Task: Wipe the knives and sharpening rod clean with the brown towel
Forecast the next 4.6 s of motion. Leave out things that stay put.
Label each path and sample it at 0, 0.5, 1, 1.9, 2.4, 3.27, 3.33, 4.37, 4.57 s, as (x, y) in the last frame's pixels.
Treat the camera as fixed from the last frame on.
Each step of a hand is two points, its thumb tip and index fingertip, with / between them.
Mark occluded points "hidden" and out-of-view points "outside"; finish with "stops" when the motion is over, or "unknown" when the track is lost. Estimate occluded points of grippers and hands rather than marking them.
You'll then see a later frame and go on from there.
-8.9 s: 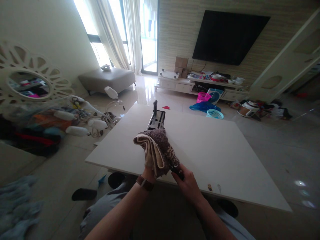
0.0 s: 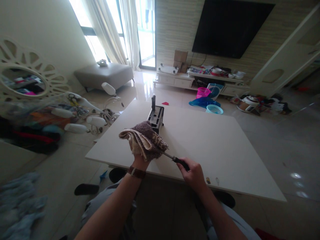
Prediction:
brown towel: (145, 140) (152, 144) (151, 143) (156, 141) (148, 138) (156, 142) stops
left hand: (130, 135)/(143, 127) (140, 140)/(151, 135) (139, 138)/(152, 134) (149, 137)/(157, 134) (140, 130)/(148, 126) (149, 136)/(156, 133) (147, 135)/(154, 132) (142, 135)/(152, 132) (149, 134)/(155, 133)
right hand: (178, 164)/(176, 161) (172, 165)/(171, 163) (172, 165)/(171, 162) (174, 163)/(173, 162) (176, 164)/(175, 162) (174, 164)/(173, 161) stops

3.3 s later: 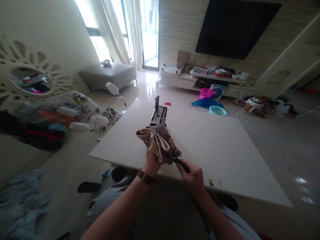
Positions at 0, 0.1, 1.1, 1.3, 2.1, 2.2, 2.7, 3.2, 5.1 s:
brown towel: (160, 142) (159, 141) (158, 141) (159, 141) (147, 135) (150, 136) (160, 141) (145, 134) hidden
black-handled sharpening rod: (177, 160) (176, 160) (176, 159) (175, 161) (175, 159) (176, 159) (176, 160) (176, 160) (179, 153)
left hand: (152, 136)/(159, 133) (151, 135)/(158, 132) (146, 135)/(156, 132) (152, 135)/(159, 134) (134, 129)/(145, 124) (138, 131)/(147, 126) (152, 134)/(158, 131) (136, 127)/(143, 123) unknown
right hand: (178, 164)/(177, 162) (178, 165)/(177, 162) (179, 163)/(177, 164) (176, 164)/(175, 164) (181, 165)/(179, 164) (181, 164)/(179, 163) (177, 164)/(176, 163) (181, 166)/(181, 164) (184, 162)/(183, 159)

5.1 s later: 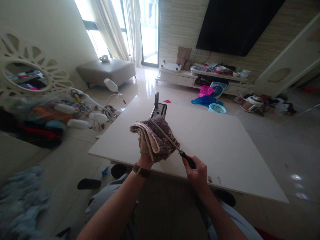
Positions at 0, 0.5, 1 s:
black-handled sharpening rod: (179, 151) (175, 156) (176, 158)
right hand: (184, 159)/(183, 157) (179, 162)/(178, 162) (176, 162)/(176, 164)

